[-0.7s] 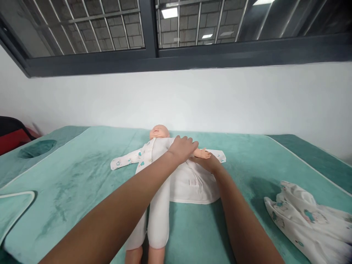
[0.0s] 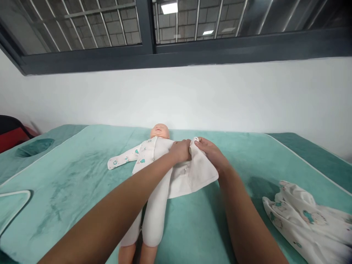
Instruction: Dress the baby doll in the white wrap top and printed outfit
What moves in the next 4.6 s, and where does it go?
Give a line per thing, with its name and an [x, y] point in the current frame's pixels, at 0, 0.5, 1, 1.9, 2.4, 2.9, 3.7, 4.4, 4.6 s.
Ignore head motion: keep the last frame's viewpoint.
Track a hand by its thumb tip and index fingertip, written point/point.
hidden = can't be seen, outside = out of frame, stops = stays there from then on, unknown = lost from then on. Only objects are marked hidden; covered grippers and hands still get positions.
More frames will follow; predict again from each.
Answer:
white printed wrap top: [172, 166] [156, 161] [148, 162] [103, 208] stops
white printed baby pants: [307, 221] [307, 221] [307, 221] [224, 220] [192, 250] [87, 250] hidden hidden hidden
right hand: [196, 142]/[195, 144] [158, 169]/[155, 170] [155, 177]/[167, 184] [220, 192]/[223, 186] [199, 216]/[195, 195] [183, 248]/[179, 215] unknown

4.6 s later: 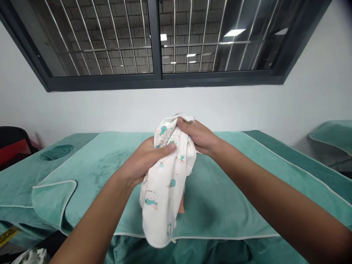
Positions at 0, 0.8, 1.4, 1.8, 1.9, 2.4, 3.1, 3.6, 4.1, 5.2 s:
baby doll: [170, 161] [170, 161] [170, 161] [170, 161] [170, 161] [170, 161] [170, 161] [170, 156] stops
white printed baby pants: [166, 176] [165, 174] [170, 225] [172, 226] [172, 224] [169, 208] [170, 207] [172, 200] [169, 192] [179, 176]
left hand: [174, 145]/[177, 139] [158, 142]/[165, 140] [175, 210]/[179, 211] [175, 205]/[180, 206] [177, 205]/[182, 206] [172, 183]/[176, 183] [172, 194]/[174, 190] [172, 178]/[173, 173] [172, 172]/[172, 169] [180, 158]/[178, 157]
right hand: [176, 124]/[166, 131] [169, 164]/[158, 159] [182, 235]/[169, 221] [182, 215]/[176, 210] [183, 210]/[180, 206] [181, 191]/[180, 182] [182, 199]/[180, 188] [181, 190]/[179, 180] [185, 175]/[183, 170] [188, 159]/[186, 155]

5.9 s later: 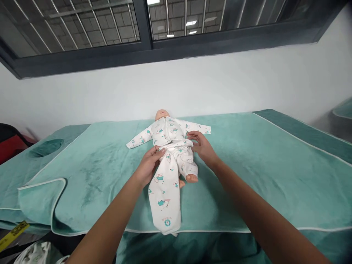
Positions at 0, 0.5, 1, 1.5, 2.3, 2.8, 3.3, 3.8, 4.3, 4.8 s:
white printed baby pants: [172, 172] [173, 174] [167, 168] [167, 166] [172, 163] [170, 165] [168, 186] [168, 178] [166, 172] [171, 168]
left hand: [168, 150]/[168, 151] [175, 163]/[175, 159] [161, 140]/[166, 139] [157, 141]/[164, 141] [163, 142]/[166, 143] [166, 150]/[164, 149] [167, 189]/[161, 180] [160, 178]/[156, 176] [149, 161]/[148, 162] [153, 145]/[152, 148]
right hand: [189, 147]/[187, 135] [174, 145]/[175, 145] [169, 153]/[163, 146] [172, 166]/[158, 156] [173, 158]/[163, 154] [167, 160]/[164, 159] [169, 173]/[171, 172] [172, 173]/[171, 169] [166, 164]/[166, 162] [173, 143]/[171, 144]

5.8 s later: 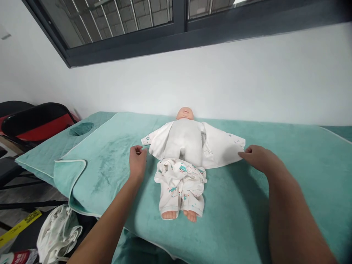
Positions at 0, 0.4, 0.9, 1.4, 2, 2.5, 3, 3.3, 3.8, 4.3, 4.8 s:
white printed baby pants: [181, 185] [182, 191] [180, 181] [182, 177] [186, 171] [186, 169] [187, 172] [186, 170] [185, 169] [186, 167] [188, 167]
left hand: [149, 150]/[146, 149] [166, 171]/[165, 169] [168, 144]/[164, 148] [172, 144]/[167, 147] [171, 131]/[169, 134] [170, 126]/[169, 130] [170, 132]/[169, 134] [169, 140]/[168, 143] [168, 142]/[170, 138] [171, 138]/[169, 139] [172, 137]/[169, 137]
right hand: [238, 150]/[246, 154] [193, 174]/[195, 175] [194, 162]/[193, 163] [203, 149]/[196, 138] [193, 127]/[194, 128] [191, 123]/[192, 126] [194, 128]/[199, 130] [199, 135]/[204, 143] [200, 141]/[200, 141] [199, 138]/[205, 140] [200, 137]/[204, 135]

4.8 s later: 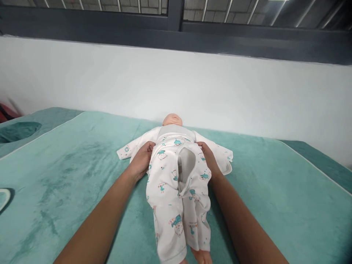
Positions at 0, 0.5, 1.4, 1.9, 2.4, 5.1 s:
white printed baby pants: [178, 188] [183, 193] [177, 193] [175, 192] [175, 185] [175, 179]
left hand: [161, 151]/[157, 151] [157, 151]/[153, 149] [161, 146]/[162, 140] [158, 142]/[161, 140] [157, 131]/[157, 135] [156, 145]/[162, 146]
right hand: [193, 152]/[197, 148] [193, 151]/[195, 148] [188, 139]/[190, 142] [182, 137]/[179, 135] [181, 129]/[185, 135] [186, 147]/[184, 148]

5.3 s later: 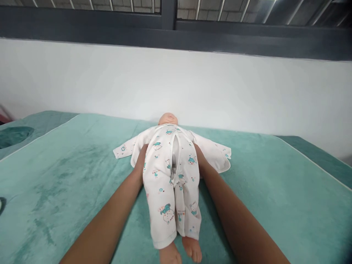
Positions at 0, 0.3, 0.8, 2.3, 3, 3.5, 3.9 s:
baby doll: [171, 154] [171, 156] [169, 168] [169, 168] [173, 163] stops
white printed baby pants: [172, 178] [172, 178] [169, 181] [173, 206] [176, 187] [173, 186] [177, 187]
left hand: [155, 145]/[159, 147] [155, 151]/[156, 149] [158, 260]/[156, 228] outside [155, 172]/[159, 163] unknown
right hand: [184, 147]/[180, 145] [190, 151]/[186, 145] [172, 239]/[165, 236] outside [185, 178]/[181, 168] [179, 177]/[177, 171] unknown

